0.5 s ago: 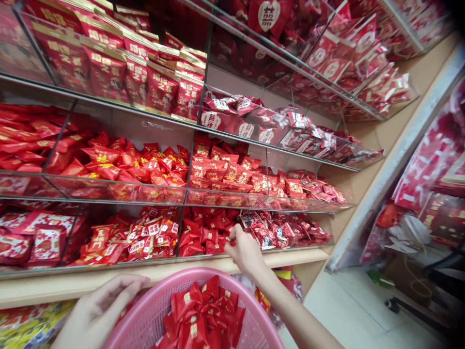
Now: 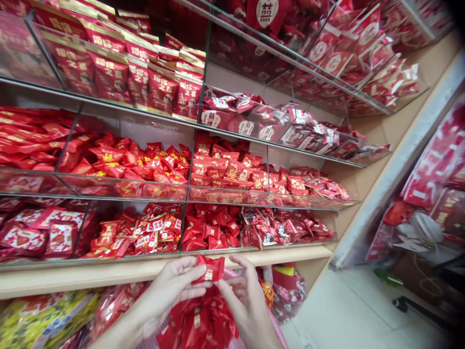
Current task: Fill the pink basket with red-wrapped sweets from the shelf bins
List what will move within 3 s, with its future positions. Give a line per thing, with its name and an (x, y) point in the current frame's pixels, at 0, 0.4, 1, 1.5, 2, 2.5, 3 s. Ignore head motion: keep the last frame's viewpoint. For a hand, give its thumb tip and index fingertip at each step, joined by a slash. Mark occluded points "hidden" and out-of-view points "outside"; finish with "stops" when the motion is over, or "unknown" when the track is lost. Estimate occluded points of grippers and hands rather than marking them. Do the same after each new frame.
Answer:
red sweet with gold emblem: (210, 269) (222, 283) (224, 292) (232, 282) (227, 327) hidden hidden
left hand: (209, 264)/(215, 265) (223, 280)/(225, 278) (218, 280)/(207, 289) (231, 269)/(221, 274) (162, 263)/(165, 266) (192, 345)/(207, 333) (193, 319)/(204, 312)
right hand: (223, 281)/(229, 258) (235, 274)/(227, 278) (240, 283)/(233, 286) (232, 295)/(231, 263) (230, 343)/(227, 316) (225, 332)/(223, 312) (221, 323)/(215, 308)

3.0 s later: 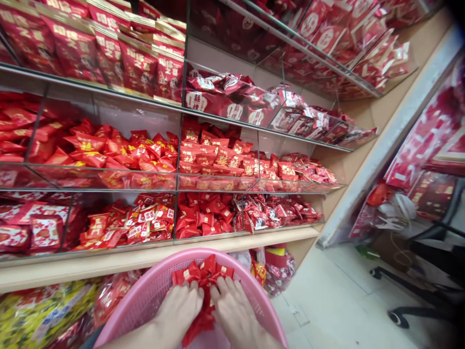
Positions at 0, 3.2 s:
left hand: (188, 299)/(199, 293) outside
right hand: (216, 301)/(209, 289) (231, 212)/(228, 215)

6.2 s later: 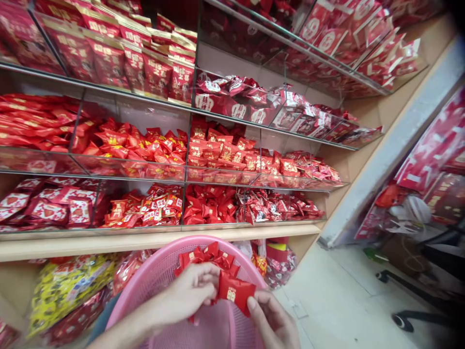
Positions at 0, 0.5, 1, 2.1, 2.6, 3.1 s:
red sweet with gold emblem: (235, 292) (236, 302) (227, 283) hidden hidden hidden
left hand: (219, 284)/(226, 281) (227, 294)/(217, 304) (219, 284)/(211, 299) (175, 304)/(185, 300) (179, 293)/(182, 296) (183, 291)/(190, 281)

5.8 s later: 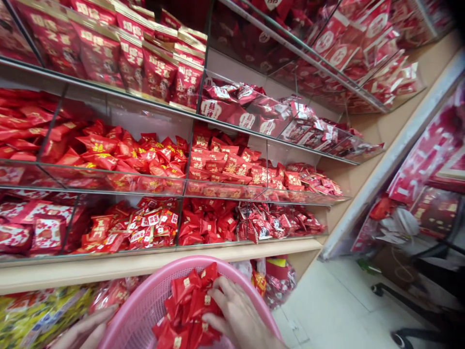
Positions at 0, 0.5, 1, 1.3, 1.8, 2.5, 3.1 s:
red sweet with gold emblem: hidden hidden hidden hidden (224, 249) (226, 274) (216, 280)
right hand: (209, 316)/(207, 299) (223, 224)/(223, 225) (227, 222)/(224, 224) (231, 219)/(225, 224) (243, 244)/(237, 252) (242, 259)/(236, 263) (226, 292)/(230, 256)

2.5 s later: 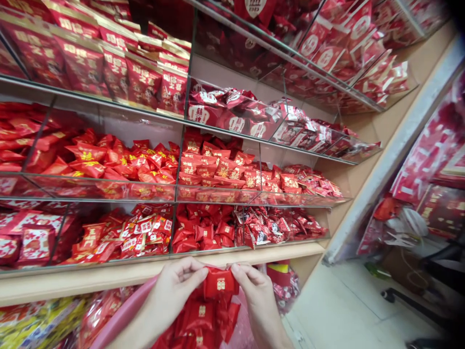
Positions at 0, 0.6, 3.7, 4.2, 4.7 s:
pink plastic basket: (193, 325) (193, 325) hidden (177, 310) (177, 310)
red sweet with gold emblem: (220, 283) (210, 290) (201, 322) hidden hidden
red sweet with gold emblem: hidden hidden hidden (207, 270) (196, 332)
left hand: (211, 272)/(210, 282) (202, 274)/(193, 285) unknown
right hand: (234, 267)/(228, 272) (217, 304)/(224, 265) (225, 230)/(221, 224) (214, 275)/(220, 263) (215, 320)/(215, 299)

